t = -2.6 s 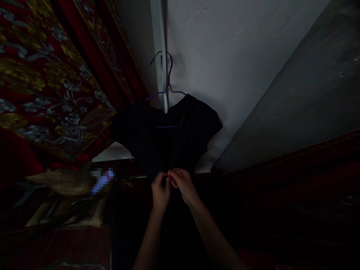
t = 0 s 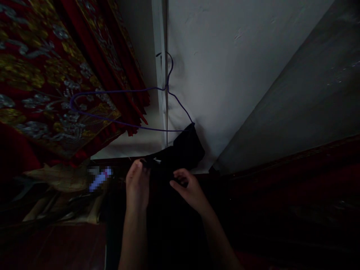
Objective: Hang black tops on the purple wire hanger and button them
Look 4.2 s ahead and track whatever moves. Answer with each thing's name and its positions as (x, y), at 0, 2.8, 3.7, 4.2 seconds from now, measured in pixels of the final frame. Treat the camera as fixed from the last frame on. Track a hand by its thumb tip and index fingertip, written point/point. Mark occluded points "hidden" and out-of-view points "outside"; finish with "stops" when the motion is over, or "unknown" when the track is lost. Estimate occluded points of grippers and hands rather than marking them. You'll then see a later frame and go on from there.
black short-sleeved top: (166, 184) (170, 165) (183, 169) (175, 160)
purple wire hanger: (165, 91) (178, 86) (168, 88) (168, 87)
left hand: (142, 161)/(145, 162) (134, 112)/(138, 112) (141, 106)/(141, 101) (134, 107)/(132, 100)
right hand: (171, 182)/(174, 176) (197, 128)/(204, 136) unknown

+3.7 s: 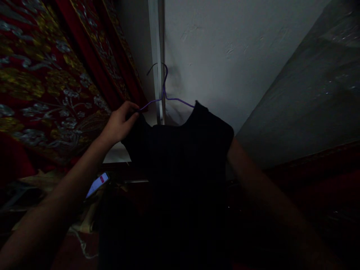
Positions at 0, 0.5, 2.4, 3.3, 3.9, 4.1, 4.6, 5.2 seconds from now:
black short-sleeved top: (179, 176) (171, 167) (168, 168) (163, 162) (165, 162) (162, 161) (162, 165) (176, 161)
purple wire hanger: (165, 97) (164, 97) hidden (157, 98) stops
left hand: (138, 113)/(139, 109) (131, 115)/(130, 108) (157, 169)/(159, 167) (169, 181)/(169, 171) (179, 120)/(171, 100) (174, 124)/(167, 106) (168, 130)/(160, 107) (168, 160)/(161, 141)

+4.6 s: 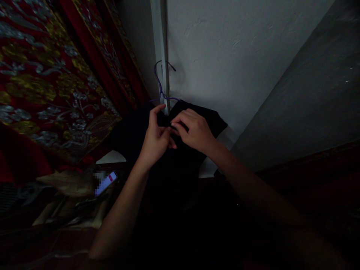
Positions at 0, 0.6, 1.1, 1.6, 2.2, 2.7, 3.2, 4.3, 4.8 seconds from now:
black short-sleeved top: (169, 164) (183, 159) (176, 183) (165, 211) (169, 211) (174, 192) (170, 179) (176, 170) (175, 164)
left hand: (174, 128)/(165, 106) (174, 158)/(166, 140) (141, 137)/(141, 133) (148, 178)/(149, 173) (160, 182)/(158, 170) (155, 192)/(152, 193) (131, 156)/(129, 155) (116, 106)/(119, 107) (120, 115)/(117, 112)
right hand: (172, 123)/(172, 129) (254, 110)/(251, 110) (210, 164)/(213, 164) (170, 176)/(164, 179) (160, 190)/(162, 187) (176, 135)/(171, 131) (188, 122)/(193, 133) unknown

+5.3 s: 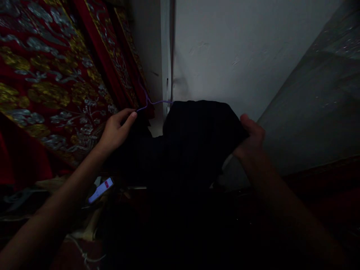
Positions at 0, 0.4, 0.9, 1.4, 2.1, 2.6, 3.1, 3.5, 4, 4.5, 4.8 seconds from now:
black short-sleeved top: (183, 171) (159, 202) (147, 218) (168, 167) (156, 172) (154, 170) (155, 170) (162, 169) (173, 169) (172, 171) (171, 163)
purple wire hanger: (148, 103) (133, 147) (153, 163) (186, 99) (178, 110) stops
left hand: (136, 114)/(138, 115) (147, 139)/(150, 138) (176, 148)/(187, 142) (127, 153)/(139, 155) (145, 193)/(145, 188) unknown
right hand: (238, 113)/(222, 124) (176, 163)/(171, 151) (157, 171)/(162, 146) (195, 139)/(207, 110) (179, 176)/(177, 182) (169, 188)/(167, 183) (169, 190)/(168, 188) (168, 189)/(169, 193) (172, 182)/(172, 186) (180, 134)/(182, 139) (185, 126)/(185, 131)

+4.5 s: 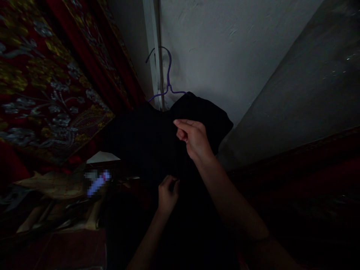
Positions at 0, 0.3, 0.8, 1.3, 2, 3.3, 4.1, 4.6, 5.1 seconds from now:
black short-sleeved top: (168, 159) (166, 151) (170, 160) (162, 160) (173, 205) (168, 182) (166, 183) (179, 179) (189, 185)
purple wire hanger: (169, 89) (169, 89) (169, 89) (169, 89) (169, 89) (169, 89) (179, 81) (162, 87) (161, 82)
left hand: (178, 180)/(179, 184) (177, 165)/(177, 161) (174, 115)/(174, 118) (98, 152)/(105, 160) (173, 171)/(175, 170) (131, 170)/(130, 177) (142, 113)/(150, 106) (129, 112)/(137, 108) (122, 110)/(130, 106)
right hand: (173, 120)/(175, 124) (178, 109)/(178, 116) (174, 121)/(174, 125) (170, 167)/(171, 171) (169, 179)/(172, 170) (189, 127)/(196, 135) (196, 135)/(188, 124) (236, 112)/(228, 115) (261, 137)/(259, 133)

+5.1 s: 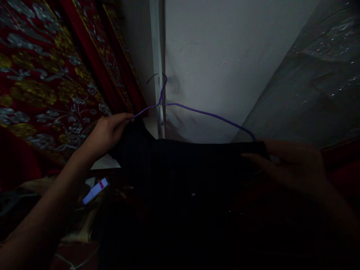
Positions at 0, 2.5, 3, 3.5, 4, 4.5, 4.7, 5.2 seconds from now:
black short-sleeved top: (183, 191) (181, 167) (152, 196) (133, 201) (151, 174) (165, 172) (166, 172) (164, 167)
purple wire hanger: (163, 103) (185, 89) (124, 124) (108, 166) (134, 101) (159, 103) stops
left hand: (128, 122)/(135, 118) (139, 106)/(142, 102) (119, 115)/(138, 120) (109, 172)/(105, 168) (105, 145)/(105, 133) (162, 175)/(157, 175) (160, 181)/(158, 186) (165, 186)/(167, 183)
right hand: (242, 151)/(242, 147) (245, 121)/(237, 121) (160, 242)/(144, 196) (167, 160)/(164, 146) (189, 111)/(187, 118) (214, 125)/(207, 127) (208, 147)/(210, 144) (166, 190)/(167, 186)

